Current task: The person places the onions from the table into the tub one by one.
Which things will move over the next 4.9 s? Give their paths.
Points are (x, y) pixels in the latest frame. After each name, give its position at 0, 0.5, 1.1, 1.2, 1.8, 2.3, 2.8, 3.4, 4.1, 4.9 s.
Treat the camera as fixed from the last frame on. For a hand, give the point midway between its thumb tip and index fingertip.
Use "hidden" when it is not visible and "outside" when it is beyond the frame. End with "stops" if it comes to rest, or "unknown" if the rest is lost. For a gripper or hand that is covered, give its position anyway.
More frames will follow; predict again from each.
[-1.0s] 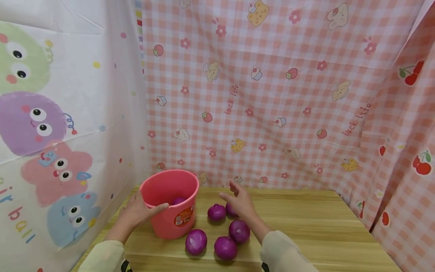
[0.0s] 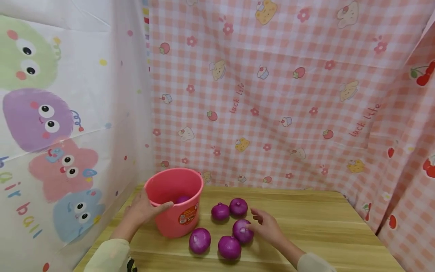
purple onion: (243, 231) (243, 231) (243, 231) (243, 231) (243, 231) (244, 228) (244, 223) (244, 214) (238, 198) (225, 187)
right hand: (245, 213) (248, 223) (243, 225) (243, 226) (242, 226) (242, 224) (243, 218) (244, 208) (238, 194) (227, 182)

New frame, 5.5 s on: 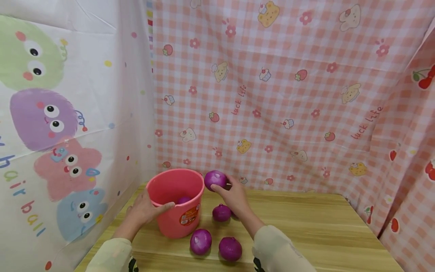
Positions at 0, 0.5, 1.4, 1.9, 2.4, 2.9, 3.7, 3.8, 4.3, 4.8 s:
purple onion: (215, 181) (203, 179) (190, 189) hidden hidden hidden hidden hidden hidden hidden
right hand: (216, 176) (204, 175) (193, 177) (201, 176) (206, 179) (213, 183) (228, 195) (230, 197) (235, 211) (233, 230)

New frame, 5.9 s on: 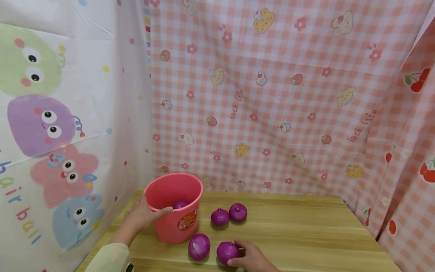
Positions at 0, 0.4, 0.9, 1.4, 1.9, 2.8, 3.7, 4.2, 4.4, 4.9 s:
purple onion: (228, 253) (227, 253) (228, 249) (228, 237) (230, 227) (226, 212) (216, 195) (203, 188) (197, 187) (192, 186)
right hand: (228, 245) (226, 246) (228, 241) (228, 231) (232, 221) (227, 207) (215, 190) (203, 184) (198, 183) (191, 181)

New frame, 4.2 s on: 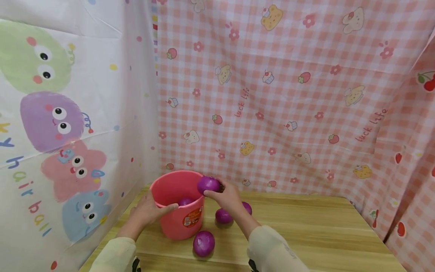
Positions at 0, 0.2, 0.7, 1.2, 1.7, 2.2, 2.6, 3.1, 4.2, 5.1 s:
purple onion: (209, 186) (203, 185) (198, 183) (190, 188) hidden hidden hidden hidden hidden hidden
right hand: (208, 181) (203, 180) (197, 179) (192, 179) (199, 179) (209, 183) (214, 193) (214, 210) (204, 232) (203, 237)

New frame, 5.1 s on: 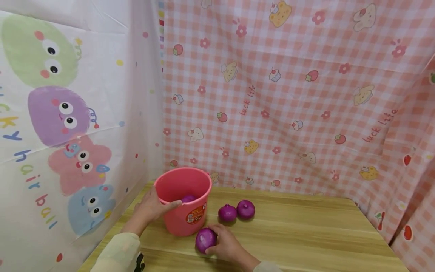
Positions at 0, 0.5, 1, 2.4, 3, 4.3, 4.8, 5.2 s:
purple onion: (207, 241) (208, 241) (209, 237) (220, 203) (217, 190) (200, 185) (179, 192) (179, 192)
right hand: (206, 234) (207, 233) (210, 228) (222, 197) (218, 184) (201, 174) (212, 171) (222, 172)

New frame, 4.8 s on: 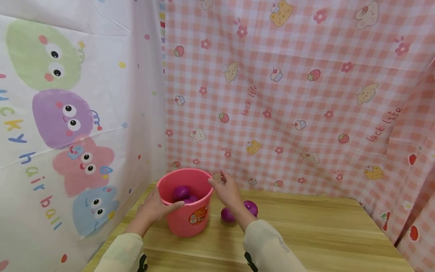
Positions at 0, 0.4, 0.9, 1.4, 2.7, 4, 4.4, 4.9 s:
purple onion: (228, 215) (228, 215) (228, 215) (228, 215) (229, 214) (230, 206) (232, 197) (233, 185)
right hand: (214, 172) (224, 172) (236, 178) (234, 196) (230, 210) (230, 203) (231, 194) (232, 182)

